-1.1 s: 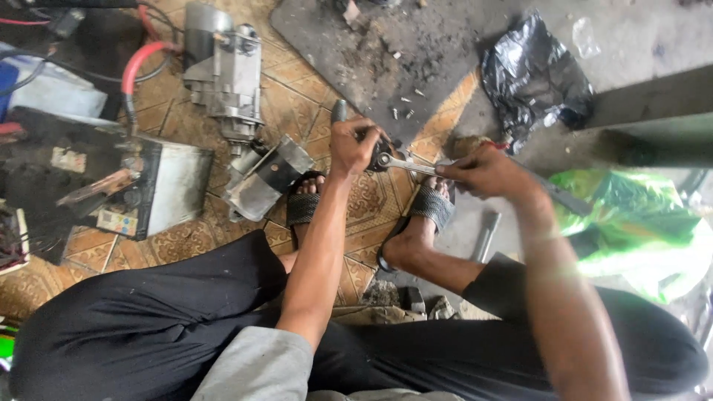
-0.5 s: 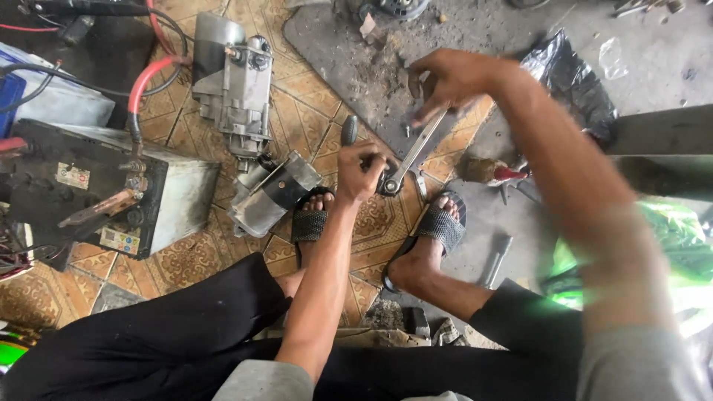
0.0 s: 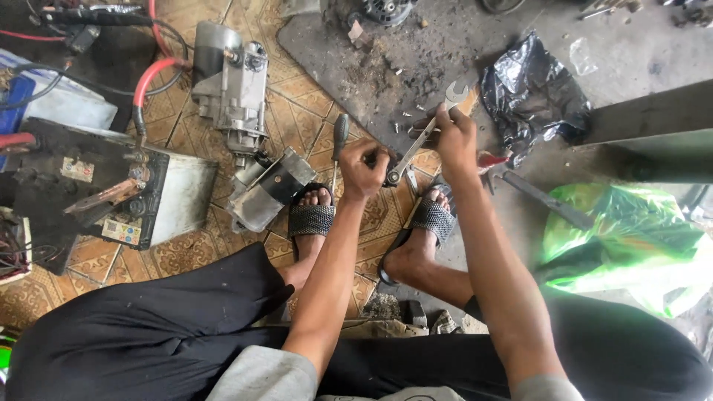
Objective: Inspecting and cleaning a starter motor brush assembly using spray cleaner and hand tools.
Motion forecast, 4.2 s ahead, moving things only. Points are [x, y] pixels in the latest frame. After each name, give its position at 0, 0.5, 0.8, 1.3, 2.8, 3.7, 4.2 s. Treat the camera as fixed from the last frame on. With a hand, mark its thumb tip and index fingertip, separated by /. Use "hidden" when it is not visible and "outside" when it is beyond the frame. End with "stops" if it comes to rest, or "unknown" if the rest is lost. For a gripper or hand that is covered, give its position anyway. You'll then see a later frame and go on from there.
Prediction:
silver combination wrench: [427, 133] [481, 168] [419, 217] [420, 205] [421, 203] [417, 201] [432, 181]
right hand: [448, 104]/[434, 113] [508, 157]/[497, 152] [415, 198]/[405, 214] [408, 192]/[401, 210] [410, 193]/[402, 206] [403, 188]/[396, 207] [420, 185]/[421, 188]

